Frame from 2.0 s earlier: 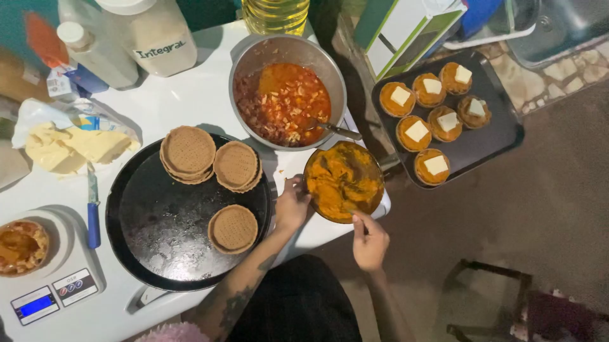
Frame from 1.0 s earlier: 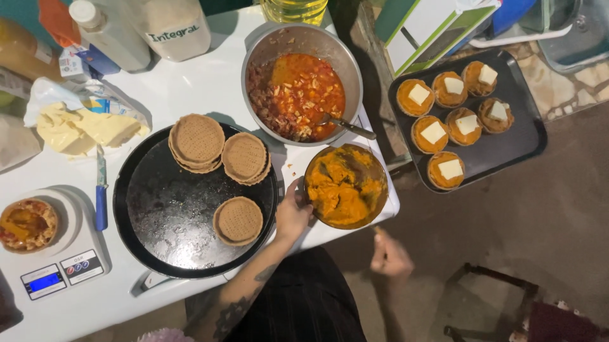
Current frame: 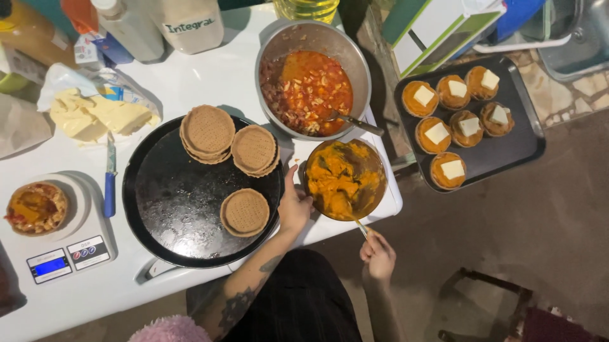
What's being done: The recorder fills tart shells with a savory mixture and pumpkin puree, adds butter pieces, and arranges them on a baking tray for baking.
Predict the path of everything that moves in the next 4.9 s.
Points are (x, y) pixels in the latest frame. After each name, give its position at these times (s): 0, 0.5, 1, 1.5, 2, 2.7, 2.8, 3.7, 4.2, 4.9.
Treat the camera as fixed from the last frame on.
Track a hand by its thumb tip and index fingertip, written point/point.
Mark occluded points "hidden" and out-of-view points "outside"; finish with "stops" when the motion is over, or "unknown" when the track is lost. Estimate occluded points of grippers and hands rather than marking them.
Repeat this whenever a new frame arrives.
metal spoon: (357, 220) (339, 221) (85, 237) (41, 238) (30, 236) (35, 248) (42, 242) (54, 223) (36, 210) (69, 246)
filled tart shell: (37, 208) (37, 208) (37, 208) (37, 208) (37, 208) (37, 208) (37, 208) (42, 219) (46, 218) (48, 217)
left hand: (308, 199)/(295, 165) (249, 255)/(256, 241) (28, 321)/(40, 304) outside outside outside outside (37, 252)/outside (42, 248)/outside (43, 247)/outside
right hand: (373, 233)/(367, 229) (352, 220)/(343, 217) (107, 252)/(109, 250) (47, 259)/(54, 260) (39, 256)/(41, 255) (47, 266)/(43, 265) (52, 259)/(50, 260) (64, 230)/(69, 229) (46, 214)/(46, 212) (81, 250)/(85, 253)

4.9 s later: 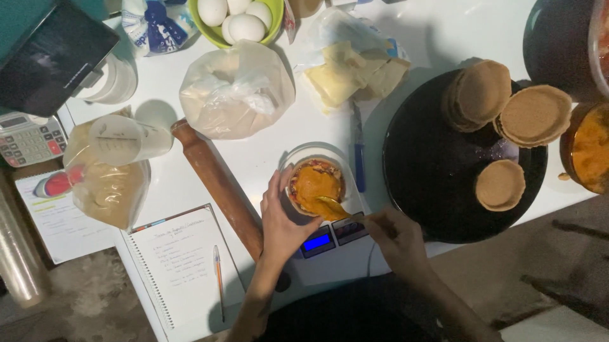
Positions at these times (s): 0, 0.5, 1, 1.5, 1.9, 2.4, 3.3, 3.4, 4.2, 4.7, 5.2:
metal spoon: (348, 217) (350, 203) (351, 184) (355, 190) (330, 214) (336, 208) (346, 208) (349, 209) (437, 202) outside outside
left hand: (324, 217)/(276, 172) (325, 217)/(280, 172) (325, 216)/(277, 172) (324, 216)/(276, 173) (323, 215)/(275, 171) (322, 216)/(275, 171) (324, 214)/(276, 170) (324, 216)/(278, 170) (337, 245)/(292, 215) (529, 224)/(531, 203) (543, 203)/(539, 175)
right hand: (369, 223)/(370, 225) (374, 214)/(375, 211) (365, 190)/(365, 188) (374, 197)/(375, 201) (350, 227)/(349, 229) (353, 218)/(353, 212) (365, 220)/(367, 215) (367, 221)/(368, 215) (452, 220)/(445, 221) outside outside

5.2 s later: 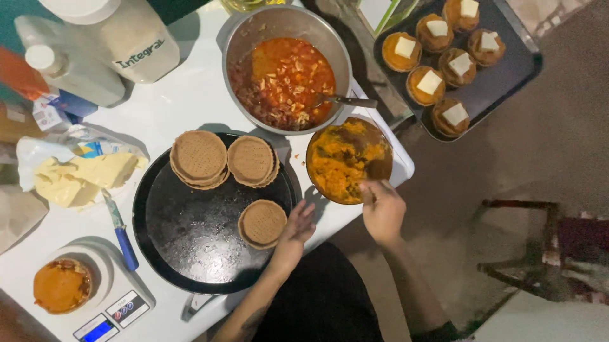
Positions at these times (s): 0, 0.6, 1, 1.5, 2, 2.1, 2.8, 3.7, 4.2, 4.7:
metal spoon: (366, 178) (359, 158) (370, 189) (365, 189) (369, 186) (369, 185) (139, 277) (63, 315) (69, 311) (68, 307)
filled tart shell: (63, 285) (63, 285) (63, 285) (63, 285) (63, 285) (63, 285) (63, 285) (63, 285) (63, 285) (73, 295)
left hand: (312, 226)/(306, 199) (323, 209)/(314, 182) (319, 207)/(310, 184) (319, 209)/(310, 185) (313, 225)/(307, 198) (310, 230)/(304, 203) outside outside outside outside
right hand: (363, 185)/(362, 182) (362, 163)/(360, 159) (378, 194)/(375, 190) (368, 193)/(367, 189) (375, 191)/(374, 184) (376, 192)/(375, 184) (163, 291)/(157, 286) (80, 338)/(80, 334) (86, 329)/(88, 325) (81, 318)/(87, 319)

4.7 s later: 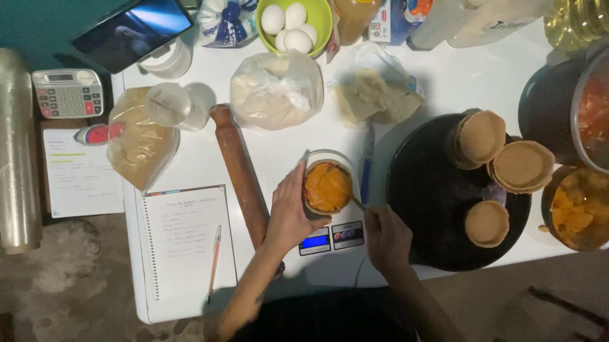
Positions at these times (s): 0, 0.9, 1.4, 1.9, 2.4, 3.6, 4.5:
metal spoon: (354, 199) (350, 204) (349, 200) (369, 207) (381, 201) (591, 243) (588, 236)
filled tart shell: (326, 187) (325, 188) (325, 186) (322, 184) (316, 180) stops
left hand: (329, 224)/(298, 160) (330, 216)/(297, 157) (330, 214)/(297, 156) (330, 213)/(299, 157) (328, 222)/(290, 166) (384, 237)/(355, 216) (307, 205)/(293, 185)
right hand: (368, 215)/(370, 219) (371, 218)/(370, 224) (363, 207)/(365, 205) (385, 220)/(388, 222) (391, 218)/(395, 219) (592, 240)/(590, 243) (363, 164)/(370, 172)

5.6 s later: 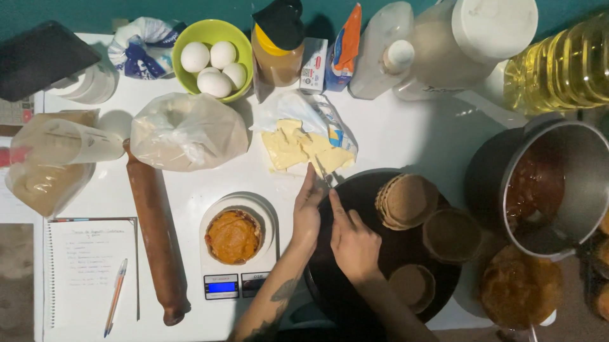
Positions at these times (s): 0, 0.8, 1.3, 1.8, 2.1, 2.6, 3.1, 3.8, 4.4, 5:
blue-handled knife: (328, 183) (332, 178) (329, 175) (329, 175) (330, 181) (329, 180) (334, 182) (337, 179) (328, 153) (328, 157)
right hand: (338, 221)/(333, 191) (338, 216)/(333, 184) (337, 214)/(331, 178) (337, 207)/(333, 173) (335, 197)/(334, 172) (335, 215)/(332, 183) (339, 215)/(338, 186) (342, 194)/(345, 185) (318, 158)/(330, 159) (321, 161)/(320, 156)

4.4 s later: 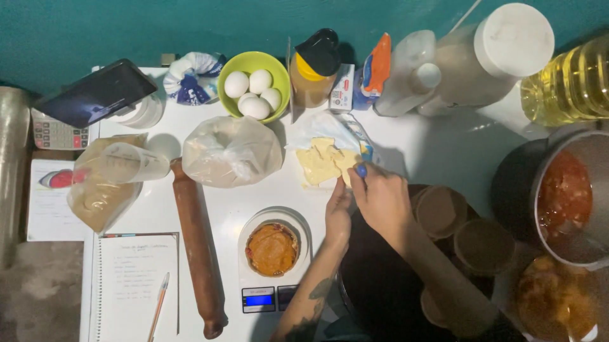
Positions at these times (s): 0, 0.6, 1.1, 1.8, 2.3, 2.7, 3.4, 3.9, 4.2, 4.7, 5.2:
blue-handled knife: (358, 169) (358, 172) (332, 205) (341, 258) (383, 253) (327, 246) (324, 235) stops
butter slice: hidden hidden (337, 188) (337, 217) (296, 244) (240, 276) (222, 290) (220, 289) (248, 265) (279, 252) (279, 252)
left hand: (347, 198)/(342, 179) (351, 199)/(343, 180) (339, 209)/(337, 188) (329, 218)/(326, 205) (280, 252)/(291, 239) (237, 288)/(239, 263) (221, 301)/(217, 285) (214, 300)/(215, 284) (241, 272)/(239, 261) (275, 256)/(271, 247) (273, 256)/(270, 246)
right hand: (351, 173)/(361, 174) (353, 175)/(352, 171) (324, 228)/(331, 208) (335, 278)/(344, 261) (413, 290)/(413, 263) (322, 285)/(323, 260) (305, 305)/(318, 292) (307, 305)/(320, 296) (312, 309)/(328, 295) (319, 310)/(330, 296) (321, 307)/(328, 296)

